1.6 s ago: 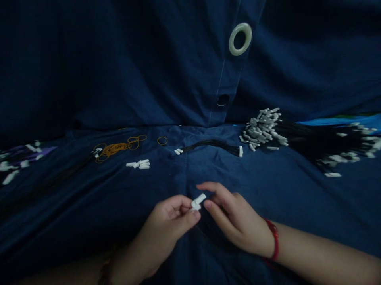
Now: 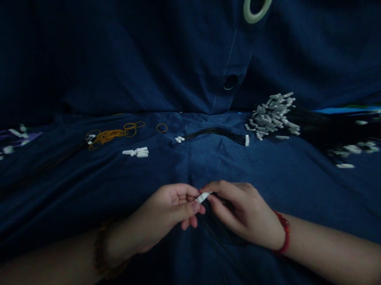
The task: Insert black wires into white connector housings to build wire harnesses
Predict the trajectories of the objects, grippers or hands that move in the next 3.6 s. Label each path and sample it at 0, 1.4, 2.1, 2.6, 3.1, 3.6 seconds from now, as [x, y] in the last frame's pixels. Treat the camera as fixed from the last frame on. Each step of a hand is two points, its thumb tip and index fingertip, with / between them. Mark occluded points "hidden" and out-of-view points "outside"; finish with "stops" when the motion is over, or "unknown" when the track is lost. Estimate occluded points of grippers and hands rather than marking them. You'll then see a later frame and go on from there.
black wire harness with white connector housings: [204, 198] [205, 200] [202, 189] [202, 191] stops
left hand: [204, 203]/[206, 200] [205, 198]/[204, 207] [199, 192]/[202, 192] [199, 194]/[201, 192] [200, 194]/[202, 191] [202, 195]/[203, 194]
right hand: [211, 202]/[203, 198] [212, 203]/[202, 198] [238, 224]/[224, 231] [204, 214]/[194, 229] [205, 215]/[200, 227] [208, 223]/[200, 227]

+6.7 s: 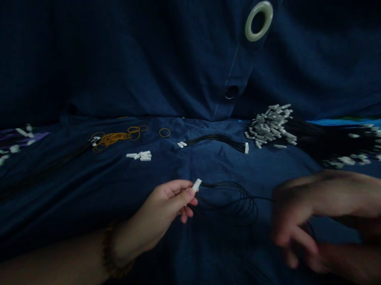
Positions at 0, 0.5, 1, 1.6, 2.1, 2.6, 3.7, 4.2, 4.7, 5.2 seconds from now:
left hand: [196, 190]/[199, 191] [196, 189]/[200, 193] [199, 191]/[202, 193] [196, 191]/[201, 196] [197, 192]/[201, 197] [199, 194]/[202, 200] [197, 190]/[201, 194] [199, 196]/[202, 197] [196, 190]/[198, 195] [195, 189]/[198, 196]

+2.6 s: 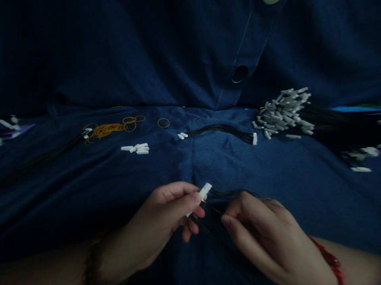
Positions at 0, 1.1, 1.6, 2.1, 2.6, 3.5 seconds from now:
left hand: [203, 193]/[207, 199] [201, 188]/[205, 193] [203, 194]/[206, 196] [199, 188]/[202, 193] [199, 188]/[202, 195] [204, 195]/[207, 204]
right hand: [230, 218]/[233, 229] [231, 223]/[216, 208] [226, 230]/[221, 241] [319, 152]/[287, 173] [273, 179]/[259, 204] [229, 225]/[245, 244]

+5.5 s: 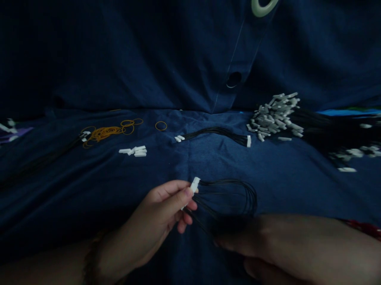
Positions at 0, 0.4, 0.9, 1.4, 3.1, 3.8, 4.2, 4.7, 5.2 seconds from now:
black wire harness with white connector housings: [196, 188] [203, 194] [202, 194] [201, 194] [199, 190] [201, 197] [201, 196] [203, 197] [206, 199]
left hand: [195, 189]/[198, 194] [200, 197]/[203, 200] [201, 197]/[204, 200] [200, 197]/[203, 203] [196, 192]/[199, 200] [200, 197]/[204, 206] [200, 197]/[204, 206] [202, 199]/[204, 209] [204, 201]/[207, 212]

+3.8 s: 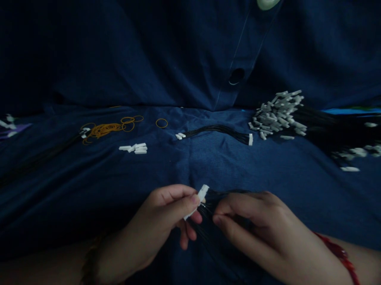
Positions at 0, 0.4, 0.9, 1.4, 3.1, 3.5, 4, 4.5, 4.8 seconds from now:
black wire harness with white connector housings: [203, 195] [203, 194] [205, 194] [207, 197] [199, 187] [204, 192] [196, 184] [197, 185] [202, 192]
left hand: [201, 195]/[206, 203] [201, 195]/[206, 204] [203, 197]/[206, 207] [206, 199]/[209, 210] [198, 187]/[200, 193] [202, 194]/[204, 196] [195, 184]/[199, 190] [196, 187]/[200, 194] [200, 191]/[206, 200]
right hand: [223, 220]/[218, 231] [221, 216]/[216, 231] [220, 214]/[219, 230] [216, 218]/[212, 230] [239, 239]/[226, 251] [212, 224]/[204, 242] [288, 181]/[295, 211] [260, 196]/[252, 204] [218, 220]/[221, 234]

